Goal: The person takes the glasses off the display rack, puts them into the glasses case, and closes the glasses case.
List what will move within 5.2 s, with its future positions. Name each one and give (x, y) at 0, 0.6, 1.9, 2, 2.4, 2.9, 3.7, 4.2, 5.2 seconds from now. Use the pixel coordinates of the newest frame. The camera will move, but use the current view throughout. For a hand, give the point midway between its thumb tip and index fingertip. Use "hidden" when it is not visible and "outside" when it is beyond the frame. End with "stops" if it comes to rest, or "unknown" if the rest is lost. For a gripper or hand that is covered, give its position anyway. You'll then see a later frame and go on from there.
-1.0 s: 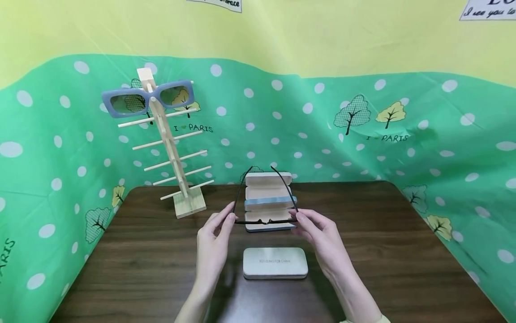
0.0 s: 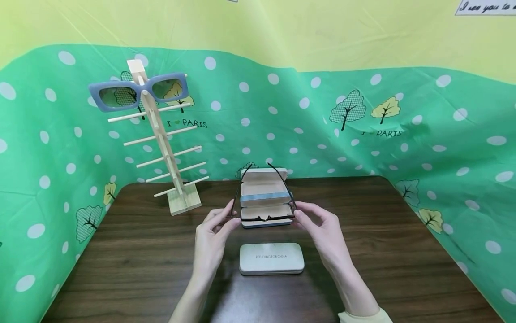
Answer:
left hand: (243, 210) (243, 211) (248, 214) (248, 214) (248, 215) (250, 216) (254, 220) stops

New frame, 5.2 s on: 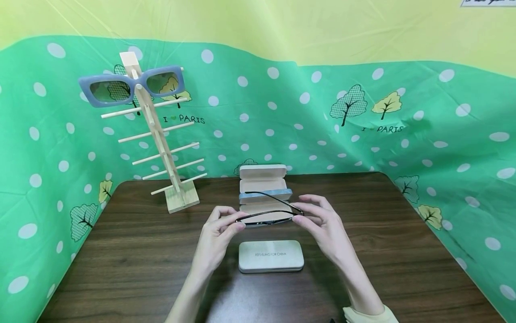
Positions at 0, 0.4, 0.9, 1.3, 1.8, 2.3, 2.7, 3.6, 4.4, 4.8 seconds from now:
black sunglasses: (268, 221) (268, 221) (267, 221) (269, 229) (268, 222) (266, 216) (266, 213) (265, 211) stops
left hand: (254, 221) (252, 220) (249, 222) (251, 225) (253, 216) (253, 211) (253, 209) (253, 207) stops
right hand: (301, 211) (299, 215) (298, 218) (299, 222) (297, 215) (295, 207) stops

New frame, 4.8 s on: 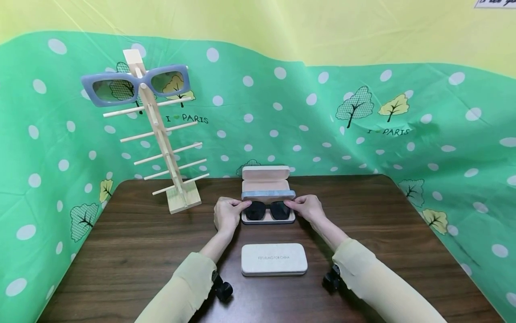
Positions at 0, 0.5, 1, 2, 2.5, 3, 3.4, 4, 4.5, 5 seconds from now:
left hand: (255, 205) (255, 205) (255, 206) (251, 197) (251, 195) (253, 199) (254, 200) stops
right hand: (296, 207) (296, 207) (296, 208) (299, 201) (300, 195) (296, 197) (295, 198) (294, 199) (294, 202) (293, 204)

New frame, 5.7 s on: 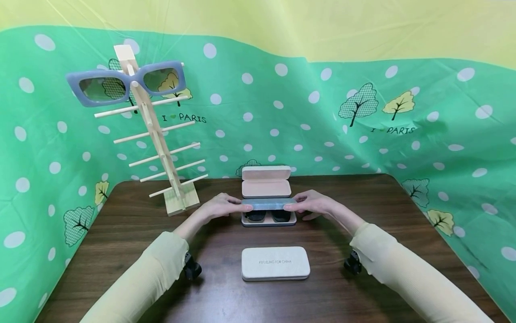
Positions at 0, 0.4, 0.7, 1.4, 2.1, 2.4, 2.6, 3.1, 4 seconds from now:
blue glasses case: (268, 212) (268, 212) (268, 212) (268, 214) (269, 225) (269, 227) (271, 231) stops
left hand: (254, 206) (254, 208) (254, 212) (253, 215) (254, 224) (254, 226) (254, 219) (249, 193) (172, 152)
right hand: (295, 208) (295, 211) (295, 214) (296, 216) (298, 226) (299, 226) (298, 215) (292, 177) (256, 121)

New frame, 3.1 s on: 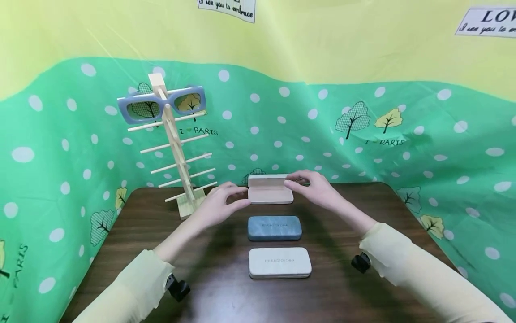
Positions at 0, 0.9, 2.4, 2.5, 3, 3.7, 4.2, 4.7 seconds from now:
blue-framed sunglasses: (164, 105) (164, 105) (162, 107) (162, 108) (162, 106) (200, 126) (241, 157) (257, 177)
left hand: (256, 196) (195, 159) (127, 110) (128, 109) (126, 104) (164, 128) (214, 154) (233, 170)
right hand: (294, 182) (263, 134) (205, 100) (206, 100) (206, 95) (244, 109) (282, 141) (298, 162)

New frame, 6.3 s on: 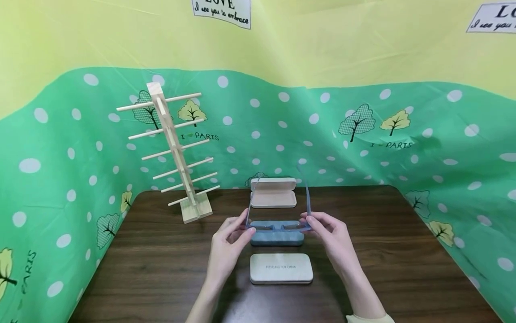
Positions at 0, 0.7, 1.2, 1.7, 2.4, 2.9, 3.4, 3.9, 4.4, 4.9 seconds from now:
left hand: (259, 221) (257, 224) (260, 227) (262, 230) (262, 232) (262, 232) (261, 232) (259, 232) (259, 232) (261, 224)
right hand: (314, 218) (312, 220) (312, 220) (313, 219) (312, 219) (311, 221) (307, 226) (305, 232) (305, 232) (306, 226)

